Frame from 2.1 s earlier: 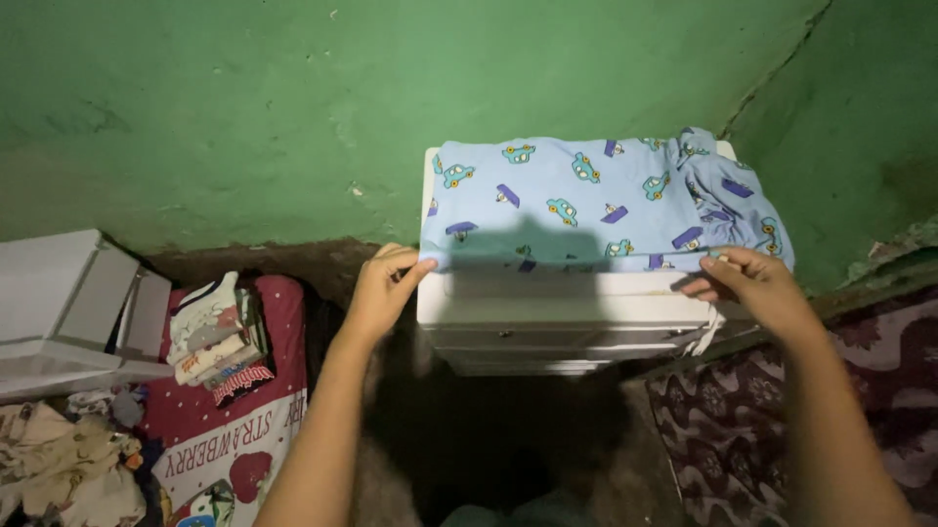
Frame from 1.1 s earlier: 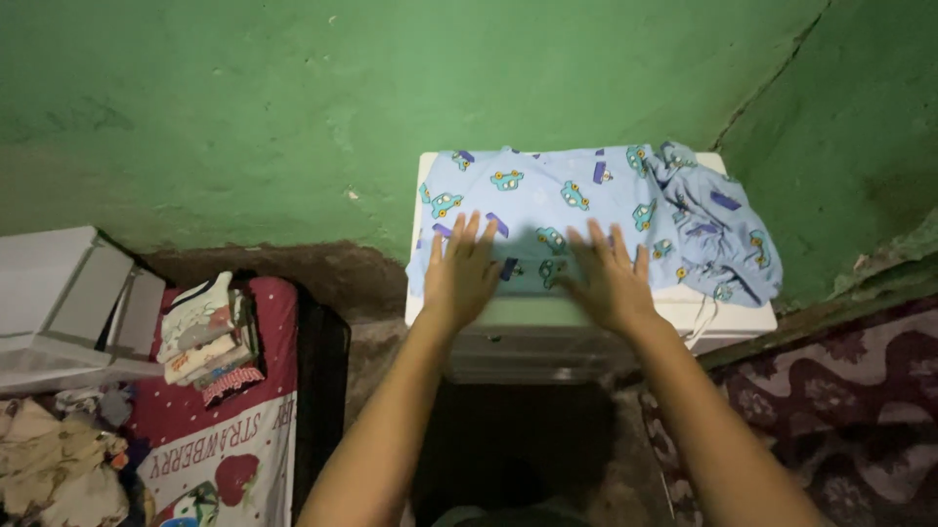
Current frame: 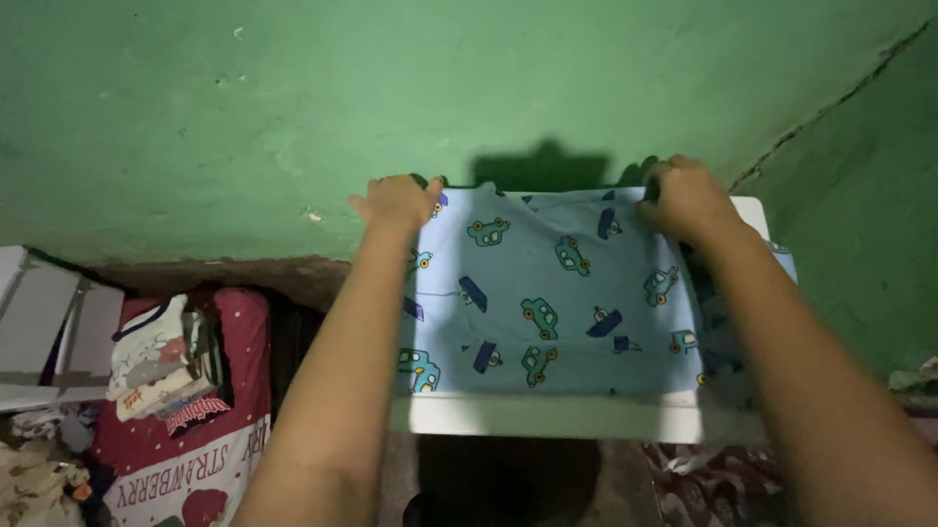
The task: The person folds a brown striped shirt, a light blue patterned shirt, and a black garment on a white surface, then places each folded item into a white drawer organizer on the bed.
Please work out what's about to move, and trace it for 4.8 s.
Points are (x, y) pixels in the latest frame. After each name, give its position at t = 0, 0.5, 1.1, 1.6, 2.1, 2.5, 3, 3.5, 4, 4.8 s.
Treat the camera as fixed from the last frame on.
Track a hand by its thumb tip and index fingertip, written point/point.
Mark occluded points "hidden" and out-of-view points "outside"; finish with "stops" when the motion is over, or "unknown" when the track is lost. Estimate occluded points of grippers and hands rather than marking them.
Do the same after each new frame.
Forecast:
light blue car-print shirt: (550, 293) (535, 312) (458, 293) (495, 282) (519, 286) (522, 279) (527, 264) (557, 276) (595, 366) (595, 366)
light blue car-print drawstring shorts: (740, 322) (740, 322) (740, 322) (740, 322) (740, 322) (740, 322) (740, 322) (804, 229) outside hidden
left hand: (437, 180)/(411, 190) (404, 220)/(393, 210) (413, 251)/(425, 208) (415, 259)/(404, 250) (425, 254)/(399, 205) (448, 252)/(419, 193) (473, 237)/(453, 187) (475, 239)/(441, 183) (563, 247)/(554, 197) (924, 55)/(825, 27)
right hand: (644, 209)/(653, 183) (687, 239)/(699, 233) (541, 256)/(534, 216) (603, 220)/(608, 204) (615, 208)/(624, 206) (618, 205)/(615, 180) (585, 219)/(603, 169) (719, 288)/(742, 255) (862, 211)/(878, 191) (876, 1)/outside

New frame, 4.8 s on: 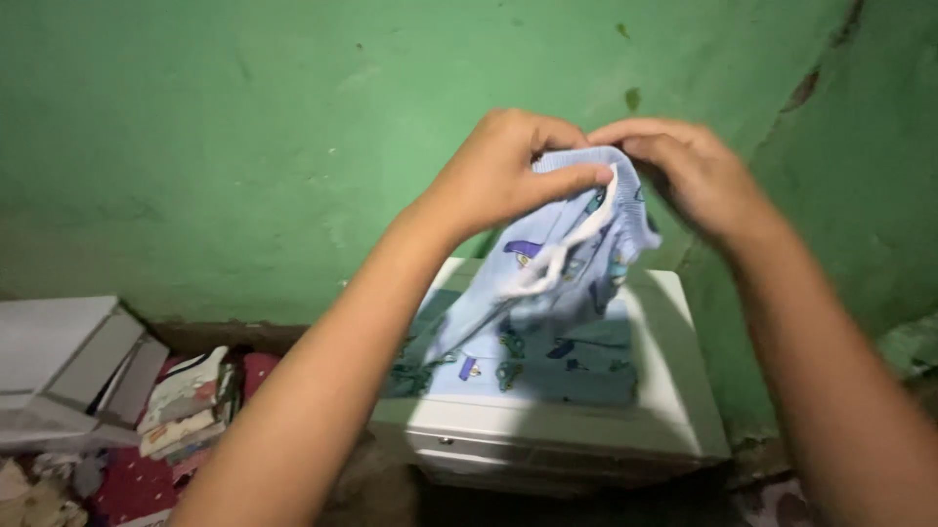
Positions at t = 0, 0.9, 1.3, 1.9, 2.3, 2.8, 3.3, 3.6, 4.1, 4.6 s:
light blue car-print shirt: (528, 363) (528, 363) (528, 363) (528, 363) (528, 363) (528, 363) (528, 363) (528, 363) (543, 330) (566, 329)
light blue car-print drawstring shorts: (564, 249) (519, 201) (516, 257) (565, 236) (537, 239) (532, 291) (554, 302) (650, 255) (611, 325) (643, 316)
left hand: (601, 177)/(585, 167) (524, 160)/(509, 130) (543, 171)/(561, 163) (576, 193)/(569, 148) (525, 320)/(554, 300) (534, 333)/(514, 316) (510, 320)/(491, 298) (490, 319)/(479, 295) (473, 343)/(435, 314) (480, 325)/(461, 313)
right hand: (635, 159)/(594, 154) (585, 155)/(592, 133) (602, 177)/(594, 161) (594, 187)/(590, 141) (581, 330)/(569, 302) (553, 311)/(562, 279) (565, 348)/(561, 318) (685, 275)/(658, 278) (589, 415)/(580, 350) (577, 406)/(593, 340)

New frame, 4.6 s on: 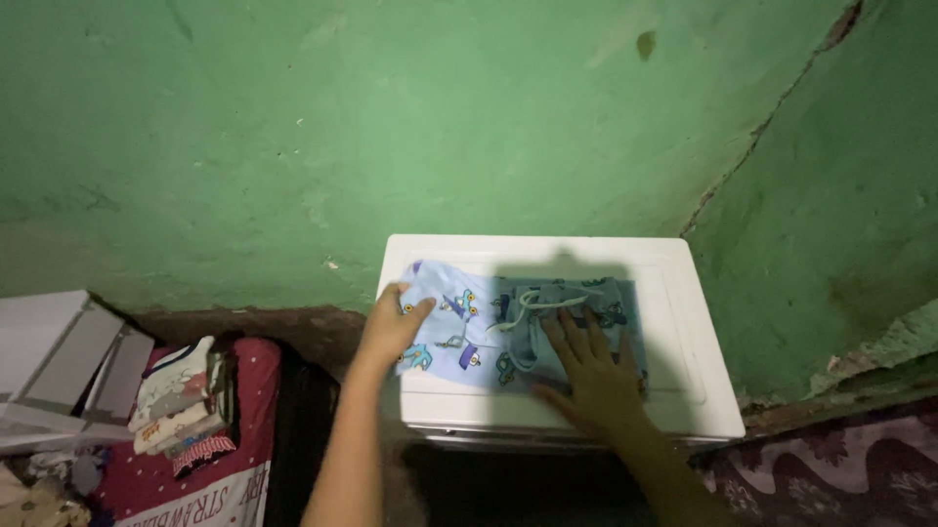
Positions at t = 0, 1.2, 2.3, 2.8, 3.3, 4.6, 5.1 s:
light blue car-print shirt: (491, 334) (497, 348) outside outside outside outside outside
left hand: (432, 305)/(413, 291) (497, 335)/(495, 290) (95, 507)/(144, 462) outside outside outside outside
right hand: (531, 386)/(548, 319) (535, 335)/(552, 314) (198, 397)/(218, 346) (54, 513)/outside outside/(26, 508) outside outside

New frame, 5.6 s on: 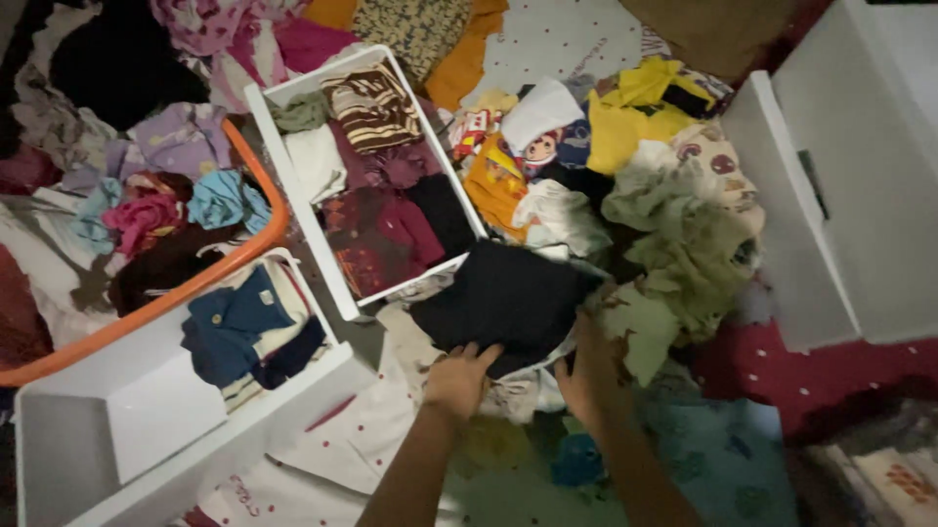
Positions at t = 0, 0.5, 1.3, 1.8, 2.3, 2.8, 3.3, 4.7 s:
black shorts: (509, 303) (477, 307) (526, 258) (775, 199) hidden hidden hidden hidden
left hand: (481, 377)/(496, 341) (482, 352)/(465, 328) (466, 163)/(412, 88) unknown
right hand: (562, 359)/(584, 311) (480, 373)/(514, 300) (737, 188)/(719, 113) unknown

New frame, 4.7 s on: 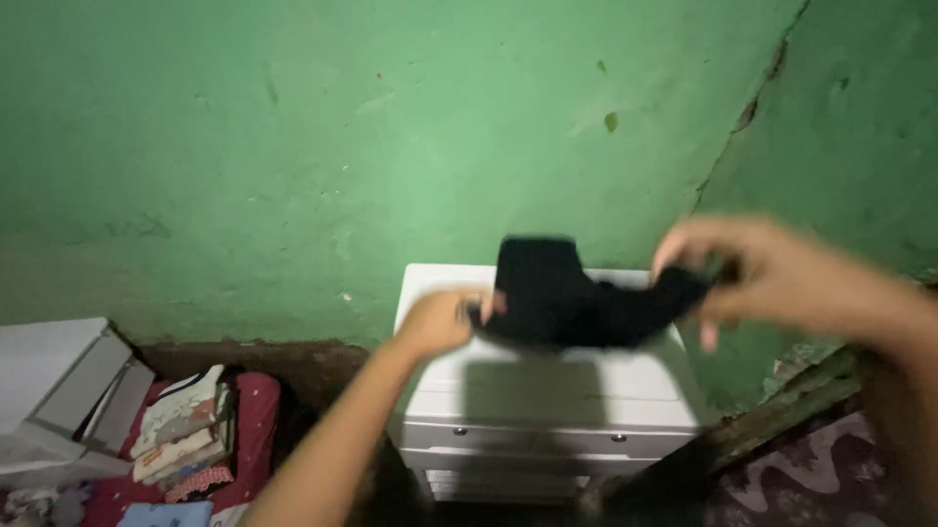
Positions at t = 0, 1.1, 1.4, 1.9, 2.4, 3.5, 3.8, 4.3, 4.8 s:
black shorts: (572, 300) (534, 337) (529, 326) (562, 337) (524, 380) (532, 363) (518, 353) (503, 382) (326, 452)
left hand: (463, 319)/(482, 309) (517, 415)/(522, 369) (493, 382)/(518, 359) (486, 268)/(514, 256) (477, 301)/(494, 289) (519, 347)/(529, 328) (523, 356)/(515, 323) (496, 374)/(477, 355) (300, 450)/(297, 432)
right hand: (684, 299)/(660, 278) (541, 425)/(552, 364) (544, 403)/(544, 357) (625, 292)/(623, 290) (576, 317)/(576, 308) (566, 343)/(553, 327) (528, 365)/(528, 336) (514, 378)/(514, 336) (358, 433)/(353, 406)

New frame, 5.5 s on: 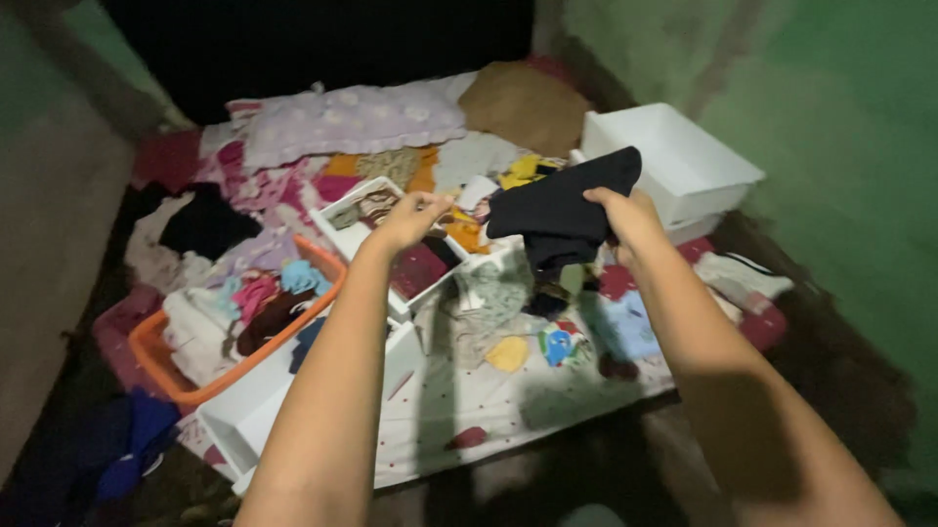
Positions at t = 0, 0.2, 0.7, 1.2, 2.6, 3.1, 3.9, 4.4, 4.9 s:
black shorts: (564, 209) (509, 185) (414, 176) (421, 246) (432, 259) (425, 239) stops
left hand: (451, 200)/(451, 209) (440, 186)/(437, 211) (389, 167)/(385, 170) (386, 228)/(383, 248) (429, 255)/(422, 241) (421, 244)/(405, 222) (430, 262)/(429, 237) (414, 256)/(406, 234) (379, 227)/(369, 205)
right hand: (590, 193)/(591, 185) (534, 176)/(534, 164) (449, 182)/(449, 174) (443, 256)/(463, 269) (432, 270)/(443, 250) (444, 246)/(442, 233) (440, 260)/(438, 241) (411, 274)/(425, 258) (443, 283)/(465, 289)

